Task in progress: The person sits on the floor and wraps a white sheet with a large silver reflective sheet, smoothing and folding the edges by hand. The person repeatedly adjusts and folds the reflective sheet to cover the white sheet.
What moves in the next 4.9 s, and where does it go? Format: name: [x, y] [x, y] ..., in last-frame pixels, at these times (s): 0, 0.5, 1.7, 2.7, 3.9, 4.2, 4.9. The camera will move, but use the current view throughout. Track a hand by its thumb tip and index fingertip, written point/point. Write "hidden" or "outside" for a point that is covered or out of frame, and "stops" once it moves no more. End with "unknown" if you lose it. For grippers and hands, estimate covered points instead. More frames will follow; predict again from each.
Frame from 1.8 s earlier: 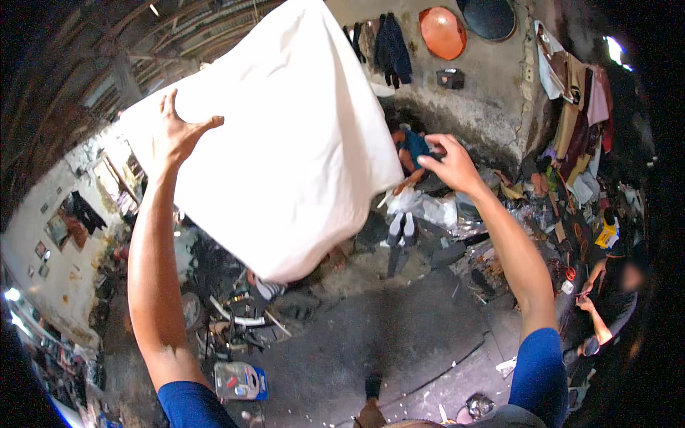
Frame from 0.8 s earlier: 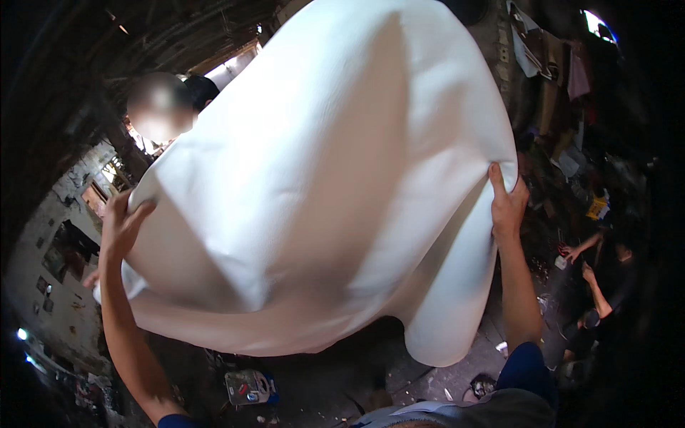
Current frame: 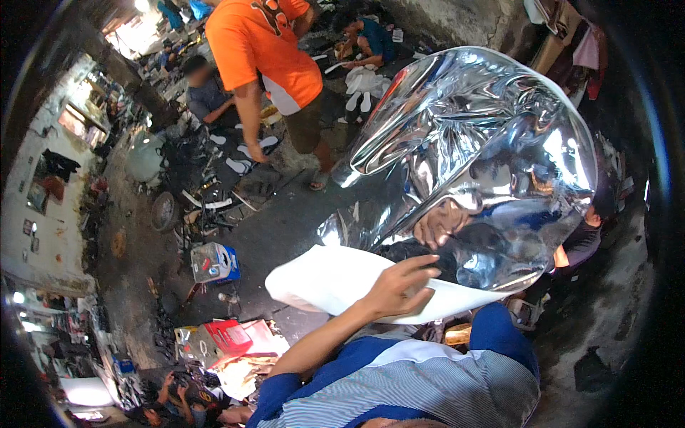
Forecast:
large silver reflective sheet with white backing: [455, 193] [441, 139] [297, 170] [365, 215] [272, 172] [252, 160] [330, 271]
left hand: [429, 286]/[431, 269] [354, 117]/[338, 102] [88, 93]/[63, 80] [215, 347]/[211, 344] [58, 242]/[58, 230] [70, 277]/[70, 277] [180, 325]/[182, 325]
right hand: [417, 201]/[410, 184] [424, 122]/[417, 115] [469, 142]/[471, 130] [486, 24]/[468, 6] unknown

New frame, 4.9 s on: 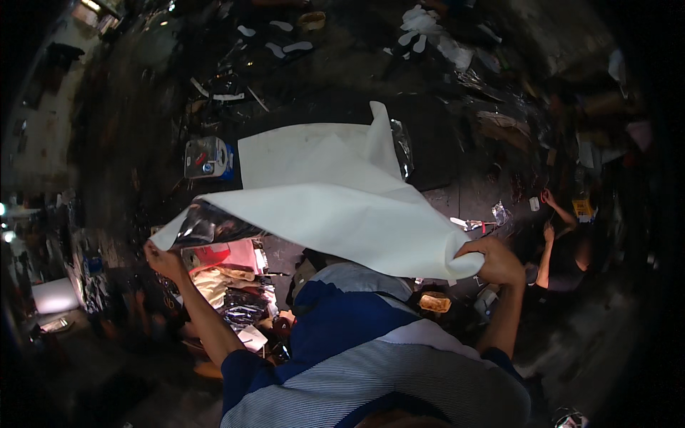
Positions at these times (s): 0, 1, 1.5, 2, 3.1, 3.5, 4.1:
large silver reflective sheet with white backing: [326, 198] [306, 221] [300, 227] [299, 230] [294, 221] [290, 221] [307, 198]
left hand: [156, 240]/[157, 240] [239, 319]/[242, 318] [266, 323]/[269, 323] [264, 319]/[258, 318] [261, 269]/[242, 261] [232, 285]/[217, 292] [353, 250]/[343, 213]
right hand: [466, 271]/[458, 259] [488, 172]/[486, 168] [495, 165]/[494, 161] [497, 169]/[495, 165] [447, 178]/[443, 161] [449, 179]/[442, 168] [354, 240]/[344, 227]

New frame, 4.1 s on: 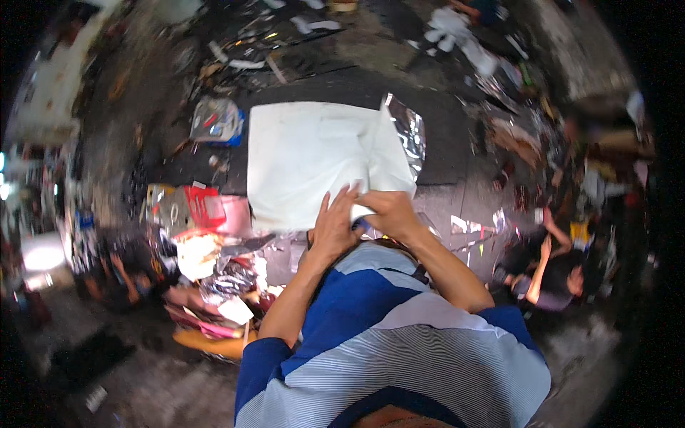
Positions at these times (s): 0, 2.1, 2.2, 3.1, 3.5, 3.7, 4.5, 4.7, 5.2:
large silver reflective sheet with white backing: [326, 166] [347, 155] [345, 157] [319, 163] [326, 158] [327, 155] [325, 159] [322, 159] [293, 175]
dark rubber scrap with sole-shaped cutouts: hidden hidden hidden [350, 199] [363, 202] [374, 196] [463, 190] [451, 185] [343, 104]
left hand: [364, 227]/[361, 187] [378, 192]/[364, 165] [381, 192]/[368, 168] [338, 159]/[338, 171] [330, 157]/[331, 166] [319, 154]/[320, 164] [275, 170]/[285, 171] [273, 183]/[284, 184] [305, 202]/[312, 204]
right hand: [367, 216]/[360, 201] [370, 203]/[383, 187] [368, 206]/[379, 188] [365, 196]/[365, 186] [387, 205]/[388, 193] [397, 199]/[400, 188] [488, 178]/[496, 176] [485, 167]/[492, 164] [394, 83]/[402, 73]

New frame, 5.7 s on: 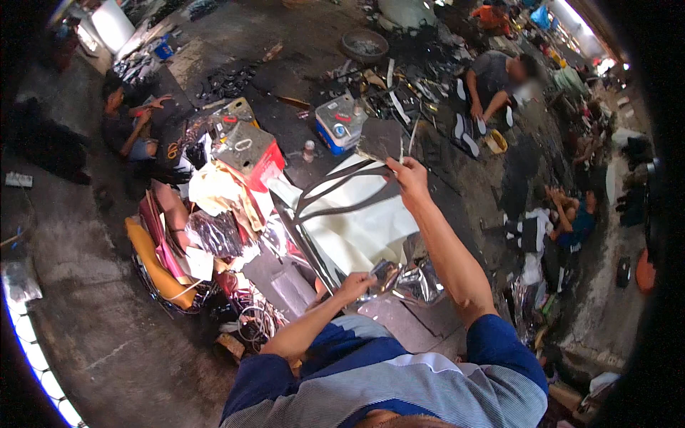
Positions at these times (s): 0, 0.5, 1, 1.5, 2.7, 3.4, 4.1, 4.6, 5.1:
large silver reflective sheet with white backing: [359, 230] [359, 216] [374, 209] [403, 262] [381, 238] [378, 240] [371, 240] stops
dark rubber scrap with sole-shaped cutouts: [362, 173] [307, 25] hidden hidden hidden hidden hidden hidden hidden
left hand: [376, 278]/[374, 285] [373, 269]/[374, 272] [394, 271]/[387, 274] [361, 337]/[377, 334] [364, 245]/[380, 234] [383, 255]/[395, 249] [379, 263]/[394, 244] stops
right hand: [389, 157]/[393, 161] [356, 19]/[375, 23] [445, 216]/[441, 208] [411, 293]/[410, 269] [405, 289]/[406, 293] [404, 289]/[409, 290] [389, 263]/[397, 257] [391, 264]/[396, 260] [394, 260]/[396, 259]

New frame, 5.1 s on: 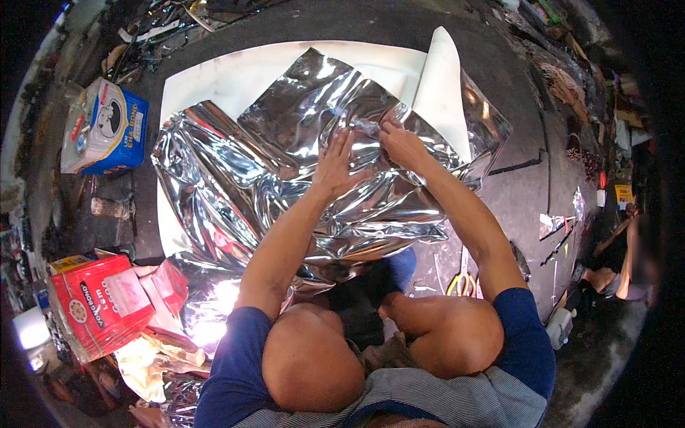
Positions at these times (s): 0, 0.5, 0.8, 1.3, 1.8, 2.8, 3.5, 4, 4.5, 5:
right hand: [387, 143]/[386, 139] [397, 144]/[395, 137] [404, 151]/[405, 147] [378, 144]/[394, 137] [392, 144]/[397, 139] [387, 150]/[394, 140] [401, 153]/[404, 151] [410, 147]/[409, 142] [399, 153]/[391, 143] [397, 152]/[396, 146]

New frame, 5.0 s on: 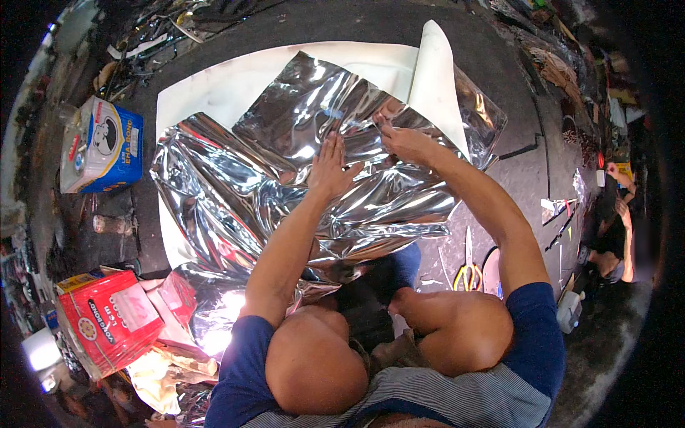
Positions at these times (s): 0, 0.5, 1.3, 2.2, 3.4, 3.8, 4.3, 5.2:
right hand: [392, 148]/[390, 143] [399, 141]/[401, 140] [396, 131]/[397, 133] [393, 148]/[400, 146] [391, 140]/[392, 138] [395, 144]/[396, 137] [396, 124]/[399, 121] [388, 138]/[388, 130]

